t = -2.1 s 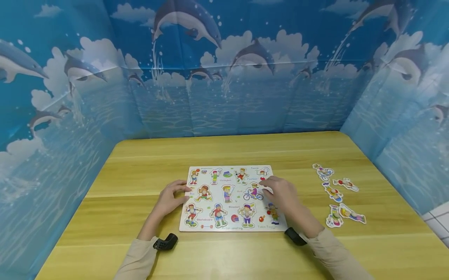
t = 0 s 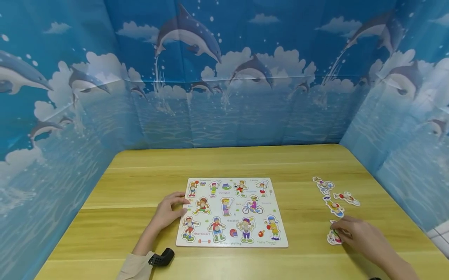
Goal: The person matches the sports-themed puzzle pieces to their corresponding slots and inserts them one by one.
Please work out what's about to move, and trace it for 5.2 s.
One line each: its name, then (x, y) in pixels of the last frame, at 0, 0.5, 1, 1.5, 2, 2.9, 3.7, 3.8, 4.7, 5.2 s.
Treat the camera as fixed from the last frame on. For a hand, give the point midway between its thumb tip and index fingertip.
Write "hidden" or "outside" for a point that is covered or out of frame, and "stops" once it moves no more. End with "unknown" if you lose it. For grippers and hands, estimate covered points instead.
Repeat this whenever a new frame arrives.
badminton player puzzle piece: (335, 233) (326, 230) (310, 216) (295, 211) (285, 211) (265, 212) (244, 200) (241, 198) (229, 191) (221, 191)
right hand: (341, 232) (335, 229) (321, 220) (306, 215) (296, 215) (276, 214) (253, 200) (252, 199) (237, 192) (229, 188)

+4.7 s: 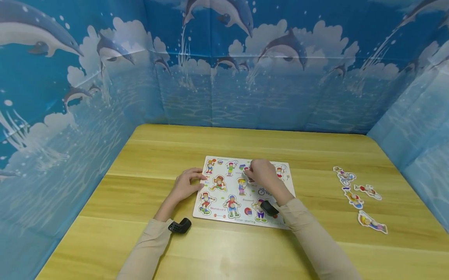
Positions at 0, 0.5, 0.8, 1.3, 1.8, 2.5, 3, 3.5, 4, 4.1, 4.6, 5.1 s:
badminton player puzzle piece: (248, 174) (240, 172) (236, 172) (232, 170) stops
right hand: (255, 176) (248, 171) (244, 169) (240, 168) (237, 166) (238, 167) (240, 168) (251, 170) (260, 168) (263, 168) (275, 165) (292, 163)

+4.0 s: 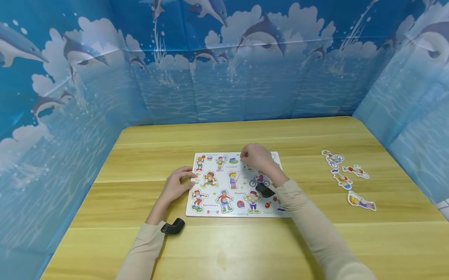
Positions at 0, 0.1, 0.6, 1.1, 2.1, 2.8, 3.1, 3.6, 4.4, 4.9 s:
cyclist puzzle piece: (333, 159) (333, 159) (333, 159) (333, 159) (333, 159) (333, 159) (333, 159) (331, 159) (329, 159) (319, 157)
right hand: (248, 160) (250, 159) (262, 155) (278, 152) (300, 154) (324, 154) (333, 154) (338, 155) (337, 157) (328, 157)

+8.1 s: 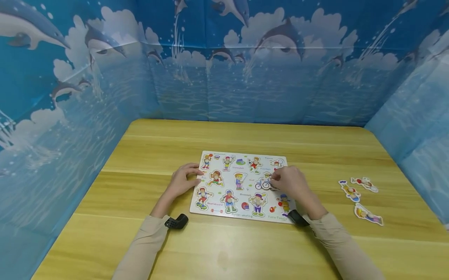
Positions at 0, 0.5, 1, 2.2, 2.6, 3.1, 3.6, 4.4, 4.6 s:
right hand: (279, 181) (274, 181) (273, 182) (277, 180) (288, 179) (306, 181) (324, 182) (354, 187) (356, 188)

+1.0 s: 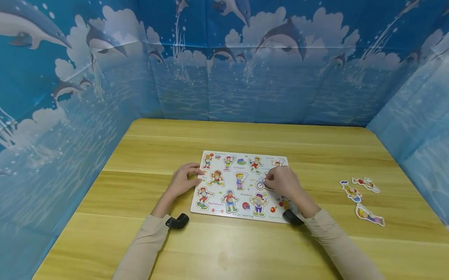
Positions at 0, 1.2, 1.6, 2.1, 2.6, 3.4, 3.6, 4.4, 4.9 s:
right hand: (274, 182) (278, 180) (289, 180) (307, 182) (325, 183) (355, 188) (357, 188) (359, 192) (354, 189)

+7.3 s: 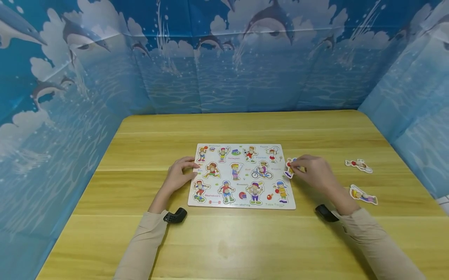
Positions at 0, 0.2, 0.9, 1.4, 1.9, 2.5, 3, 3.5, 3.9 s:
table tennis player puzzle piece: (291, 168) (288, 172) (283, 184) (281, 191) stops
right hand: (298, 167) (295, 171) (290, 184) (289, 190) (288, 192) (289, 193) (314, 193) (353, 195) (366, 198)

